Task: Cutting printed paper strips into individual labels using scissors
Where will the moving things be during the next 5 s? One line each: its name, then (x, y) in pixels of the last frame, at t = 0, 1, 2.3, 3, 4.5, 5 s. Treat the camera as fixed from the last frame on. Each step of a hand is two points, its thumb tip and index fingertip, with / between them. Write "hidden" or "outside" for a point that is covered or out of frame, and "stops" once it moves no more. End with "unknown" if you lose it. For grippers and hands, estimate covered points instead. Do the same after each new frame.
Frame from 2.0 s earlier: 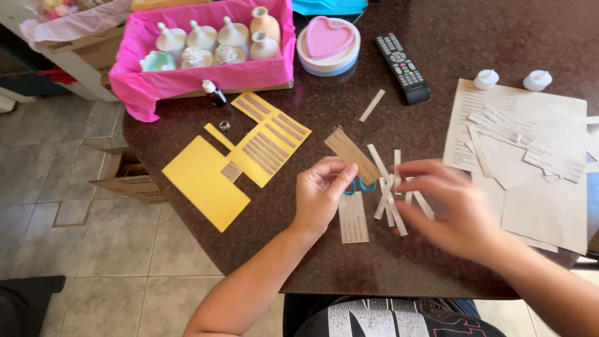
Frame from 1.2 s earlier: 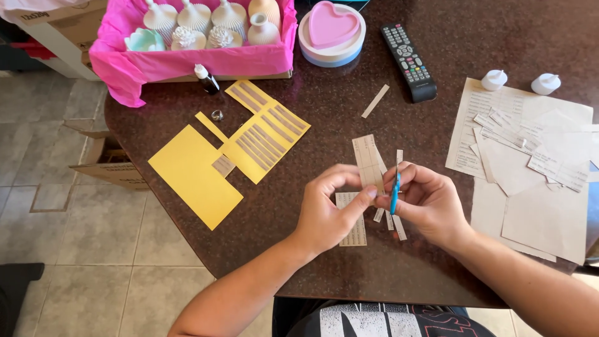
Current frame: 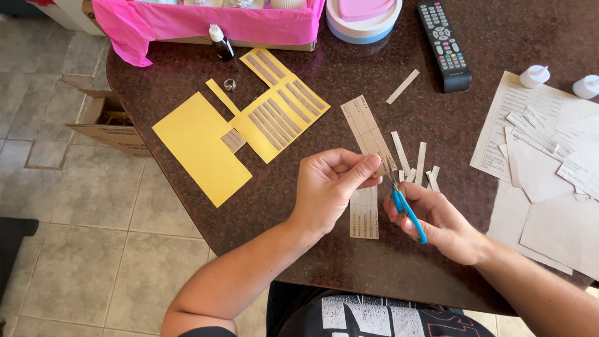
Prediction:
long brown printed label strip: (367, 134) (364, 134) (372, 147) (378, 155) (385, 186) (390, 191)
right hand: (401, 222)/(390, 216) (394, 220)/(395, 225) (393, 223)/(402, 230) (392, 222)/(401, 230) (392, 231)/(402, 236) (396, 230)/(405, 233)

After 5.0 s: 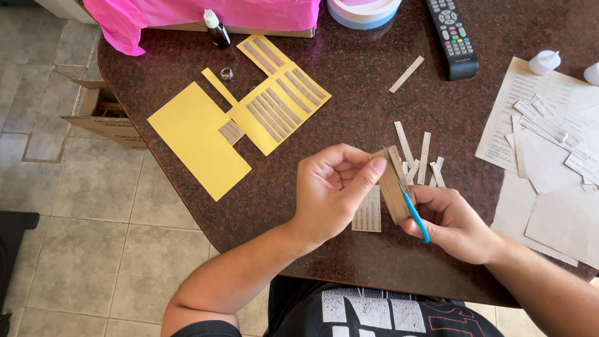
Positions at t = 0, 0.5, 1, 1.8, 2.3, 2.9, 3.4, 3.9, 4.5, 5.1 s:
blue-handled scissors: (405, 195) (430, 173) (439, 178) (459, 160) (396, 197) stops
long brown printed label strip: (393, 185) (394, 189) (404, 194) (403, 162) (375, 127) (369, 133) stops
left hand: (382, 162)/(381, 164) (385, 165)/(383, 163) (399, 172)/(400, 170) (401, 187)/(403, 186) (370, 152)/(371, 149) (376, 159)/(374, 157) (377, 163)/(374, 163) stops
right hand: (399, 224)/(407, 227) (440, 209)/(414, 212) (413, 196)/(431, 192) (425, 188)/(430, 173) (397, 226)/(391, 220) (401, 225)/(395, 215) (410, 226)/(401, 222) (409, 227)/(402, 223) (407, 226)/(407, 228) (406, 225)/(412, 230)

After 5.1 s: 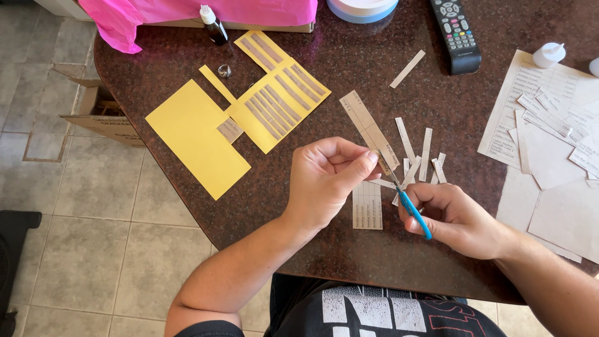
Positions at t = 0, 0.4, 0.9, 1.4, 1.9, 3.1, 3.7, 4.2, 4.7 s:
long brown printed label strip: (369, 131) (373, 137) (375, 140) (376, 144) (383, 151) (393, 169) (393, 172) (394, 177) (399, 178)
left hand: (374, 160)/(372, 159) (381, 169)/(376, 164) (371, 156)/(369, 154) (375, 159)/(370, 160) (380, 167)/(374, 167) (386, 171)/(381, 172) (376, 162)/(372, 159) (380, 166)/(375, 166) (386, 171)/(379, 172)

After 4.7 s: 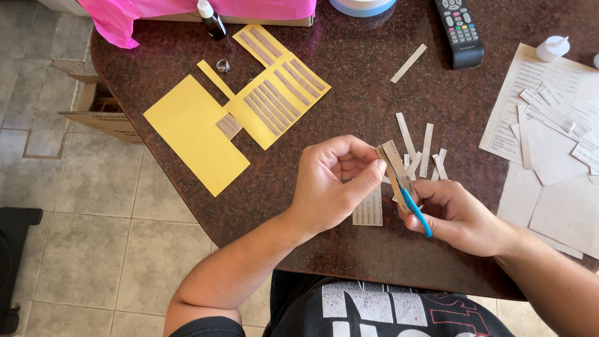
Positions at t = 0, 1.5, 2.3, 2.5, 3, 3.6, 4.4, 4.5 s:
blue-handled scissors: (403, 191) (411, 168) (451, 163) (444, 169) (436, 159) (482, 122) (480, 127) (480, 127)
four-line printed label card: (368, 203) (369, 198) (421, 160) (388, 126) (386, 140) (417, 133) stops
left hand: (386, 167)/(378, 167) (360, 224)/(357, 169) (423, 193)/(412, 176) (396, 156)/(387, 159) (365, 153)/(360, 164) (377, 145)/(382, 130) (371, 131)/(375, 125) (371, 131)/(375, 126)
right hand: (409, 222)/(413, 224) (405, 190)/(401, 163) (427, 169)/(456, 169) (421, 180)/(421, 178) (432, 194)/(411, 186) (448, 143)/(479, 133) (445, 149)/(479, 135) (444, 149)/(477, 136)

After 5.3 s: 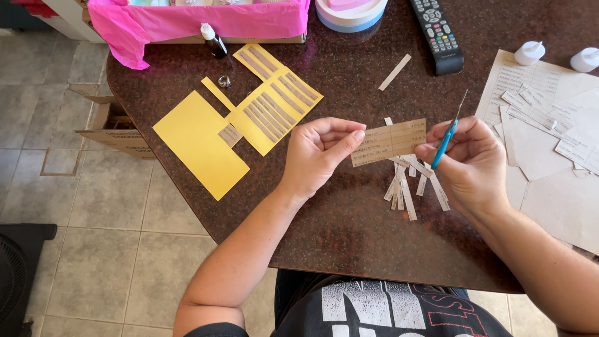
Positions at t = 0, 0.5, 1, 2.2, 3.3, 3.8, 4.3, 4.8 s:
blue-handled scissors: (450, 131) (455, 127) (453, 129) (366, 142) (382, 158) (364, 125) (387, 171) (380, 153)
four-line printed label card: (388, 142) (391, 137) (385, 139) (330, 142) stops
wide printed label piece: hidden hidden hidden hidden (472, 213) (442, 135) (420, 109) (391, 192)
narrow printed label piece: hidden hidden hidden hidden hidden (455, 98) (428, 147) (400, 196)
bunch of thin cut label strips: (409, 178) (409, 178) (409, 178) (409, 178) (409, 178) (409, 178) (409, 178) (406, 156)
left hand: (365, 139)/(366, 129) (357, 133)/(364, 129) (379, 164)/(375, 144) (369, 143)/(374, 163) (376, 166)/(383, 156) (367, 141)/(363, 155) (392, 199)/(378, 180) (390, 168)/(377, 177)
right hand: (421, 152)/(448, 141) (426, 148)/(454, 135) (424, 149)/(449, 136) (502, 130)/(483, 114) (482, 210)/(458, 196) (461, 130)/(450, 138) (429, 107)/(398, 110) (411, 220)/(418, 217)

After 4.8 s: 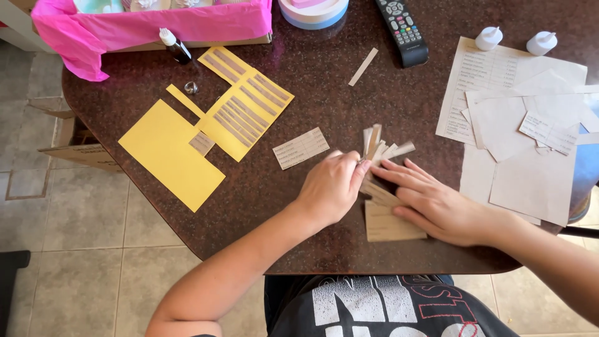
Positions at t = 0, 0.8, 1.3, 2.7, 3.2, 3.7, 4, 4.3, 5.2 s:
blue-handled scissors: (356, 151) (339, 118) (369, 141) (379, 143) (381, 133) (369, 186) (371, 221) (405, 122) (375, 173)
wide printed label piece: (394, 222) (394, 222) (394, 222) (394, 222) (394, 222) (361, 192) (369, 209) (380, 213) (373, 205)
narrow printed label piece: (379, 192) (379, 192) hidden (368, 168) (369, 165) (365, 163) (366, 160) (374, 157) (374, 157)
bunch of thin cut label strips: (380, 153) (364, 87) stops
left hand: (367, 165)/(355, 175) (342, 92)/(350, 128) (371, 126)/(399, 113) (353, 180)/(348, 164) (352, 177)/(349, 165) (356, 177)/(352, 165) (357, 173)/(353, 158) (372, 229)/(363, 184) (364, 205)/(359, 192)
right hand: (391, 215)/(398, 211) (363, 183)/(373, 151) (358, 163)/(366, 153) (394, 160)/(399, 150) (394, 152)/(401, 143) (384, 194)/(372, 190) (387, 224)/(392, 217) (406, 141)/(412, 142) (388, 188)/(389, 188)

